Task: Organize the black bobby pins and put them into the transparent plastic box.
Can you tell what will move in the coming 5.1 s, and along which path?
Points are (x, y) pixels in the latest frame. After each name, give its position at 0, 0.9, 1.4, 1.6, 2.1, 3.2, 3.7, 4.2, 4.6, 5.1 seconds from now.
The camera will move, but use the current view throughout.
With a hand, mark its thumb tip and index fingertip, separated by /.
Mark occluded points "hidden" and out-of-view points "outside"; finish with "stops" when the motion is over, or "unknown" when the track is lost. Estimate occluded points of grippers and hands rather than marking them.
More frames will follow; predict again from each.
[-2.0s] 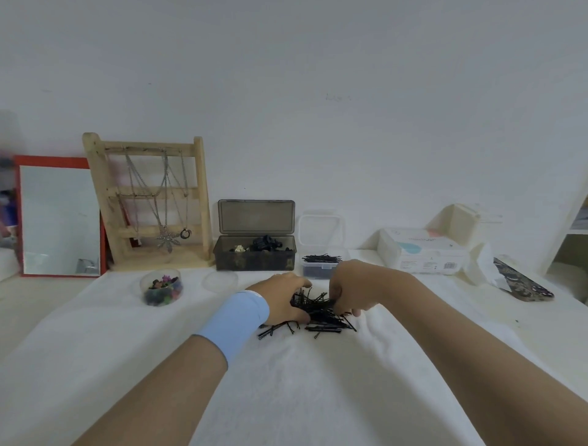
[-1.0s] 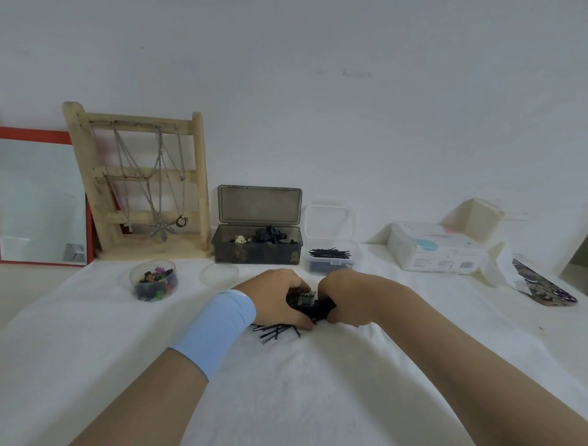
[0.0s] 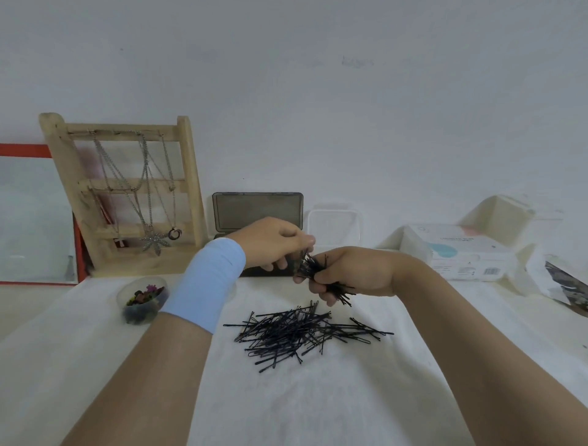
bunch of black bobby pins: (324, 279) (325, 261) (327, 269) (326, 265) (328, 258) (358, 215) (343, 224) (331, 239) (337, 259) hidden
left hand: (314, 239)/(312, 250) (318, 241)/(310, 234) (318, 231)/(332, 232) (313, 227)/(325, 228) (315, 235)/(332, 223) (320, 225)/(332, 248) (318, 211)/(349, 234) (310, 239)/(314, 226) (318, 255)/(321, 234) (325, 260)/(330, 237)
right hand: (314, 278)/(299, 284) (312, 250)/(304, 257) (310, 258)/(296, 267) (312, 255)/(302, 260) (314, 253)/(313, 254) (353, 200)/(356, 205) (334, 221)/(326, 218) (338, 244)/(328, 245) (348, 243)/(335, 243) (358, 238)/(338, 240)

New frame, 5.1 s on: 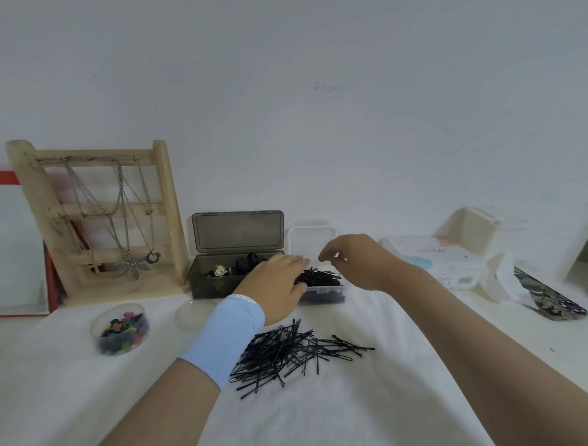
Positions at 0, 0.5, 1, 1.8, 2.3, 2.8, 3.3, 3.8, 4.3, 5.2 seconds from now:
bunch of black bobby pins: hidden hidden hidden (269, 320) (286, 312) (288, 283) (290, 270) (290, 276) (295, 274) (307, 234)
left hand: (305, 278)/(310, 254) (295, 361)/(288, 325) (265, 377)/(261, 322) (256, 335)/(258, 320) (266, 295)/(269, 290) (266, 286)/(263, 282) (277, 273)/(264, 233) (273, 245)/(285, 235) (275, 250)/(288, 238) (277, 241)/(301, 254)
right hand: (337, 255)/(318, 257) (340, 362)/(336, 341) (301, 336)/(277, 312) (280, 321)/(277, 323) (287, 313)/(272, 323) (278, 282)/(273, 288) (277, 262)/(272, 270) (278, 265)/(275, 269) (281, 265)/(280, 268) (303, 233)/(295, 230)

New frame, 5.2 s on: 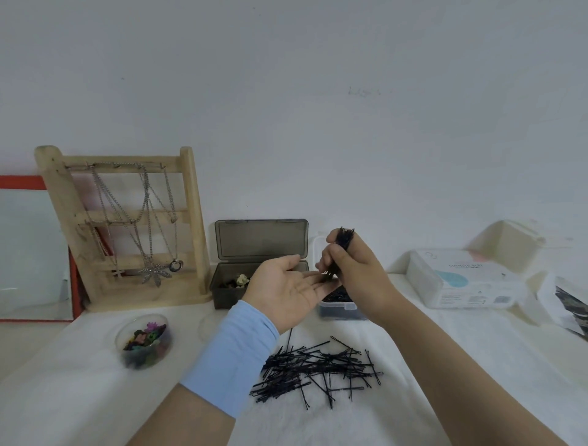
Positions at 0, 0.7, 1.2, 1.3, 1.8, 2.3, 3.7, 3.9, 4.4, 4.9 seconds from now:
bunch of black bobby pins: (339, 250) (332, 257) (336, 267) (336, 273) (352, 289) hidden hidden hidden hidden hidden
bunch of black bobby pins: hidden hidden hidden hidden hidden hidden (325, 364) (327, 366) (302, 362) (292, 362)
left hand: (306, 255)/(329, 268) (294, 244)/(331, 268) (317, 250)/(322, 253) (326, 260)/(328, 251) (344, 300)/(343, 270) (349, 311)/(347, 277) (331, 385)/(328, 349) (327, 373)/(324, 339) (309, 386)/(303, 346) (283, 376)/(286, 351)
right hand: (333, 247)/(326, 244) (324, 255)/(314, 256) (339, 270)/(335, 273) (344, 279)/(332, 274) (365, 278)/(353, 282) (355, 278)/(346, 276) (351, 377)/(336, 362) (340, 364)/(337, 336) (326, 369)/(312, 354) (302, 379)/(301, 361)

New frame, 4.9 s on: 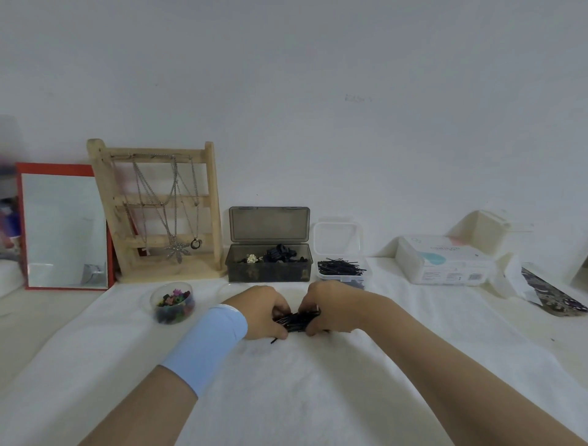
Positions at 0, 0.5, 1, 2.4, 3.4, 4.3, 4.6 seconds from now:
bunch of black bobby pins: (297, 320) (303, 319) (308, 310) (335, 260) (329, 249) (341, 264) hidden
left hand: (289, 330)/(291, 313) (294, 325)/(298, 316) (293, 324)/(293, 315) (321, 232)/(331, 220) (334, 220)/(338, 215) (327, 246)/(334, 237) (341, 267)/(342, 251)
right hand: (305, 332)/(304, 320) (316, 326)/(316, 315) (324, 310)/(317, 308) (322, 251)/(323, 255) (321, 243)/(315, 248) (345, 250)/(335, 235) (356, 252)/(346, 254)

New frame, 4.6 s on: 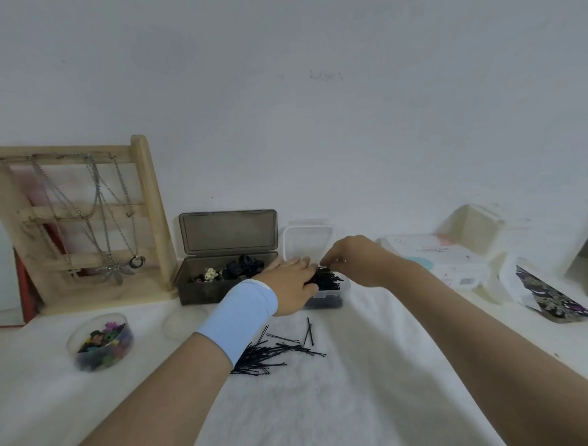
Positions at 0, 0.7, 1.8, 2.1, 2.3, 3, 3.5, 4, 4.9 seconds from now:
bunch of black bobby pins: (261, 357) (264, 355) (261, 354) (262, 351) (262, 349) (279, 300) (290, 271) (291, 269) (319, 224)
left hand: (314, 281)/(316, 260) (283, 361)/(264, 319) (241, 381)/(240, 321) (242, 362)/(253, 338) (249, 369)/(246, 333) (231, 284)/(251, 278) (273, 245)/(292, 233) (278, 244)/(289, 230) (286, 246)/(289, 244)
right hand: (331, 261)/(320, 263) (302, 318)/(329, 325) (272, 355)/(289, 349) (266, 366)/(263, 344) (269, 359)/(261, 341) (280, 310)/(269, 318) (279, 267)/(271, 269) (279, 261)/(275, 264) (312, 217)/(312, 212)

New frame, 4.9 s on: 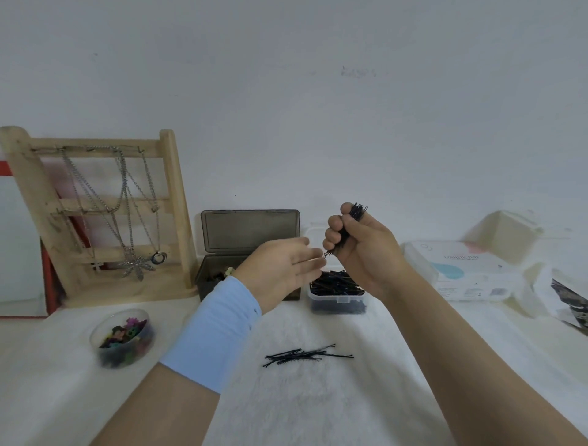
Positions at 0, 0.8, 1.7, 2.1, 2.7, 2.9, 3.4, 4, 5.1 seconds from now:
bunch of black bobby pins: (348, 226) (327, 275) (349, 287) hidden hidden hidden hidden hidden hidden
small bunch of black bobby pins: (301, 355) (301, 355) (301, 355) (301, 355) (301, 355) (301, 355) (301, 355) (297, 352) (336, 264)
left hand: (313, 248)/(315, 246) (305, 255)/(307, 238) (342, 306)/(342, 265) (346, 298)/(351, 260) (355, 300)/(356, 275) (354, 304)/(357, 267) (296, 367)/(299, 339) (273, 359)/(283, 335) (315, 265)/(320, 261)
right hand: (340, 219)/(341, 214) (330, 278)/(316, 276) (352, 272)/(342, 269) (356, 275)/(341, 279) (352, 270)/(341, 270) (357, 263)/(341, 265) (346, 356)/(328, 341) (316, 357)/(301, 338) (352, 273)/(345, 274)

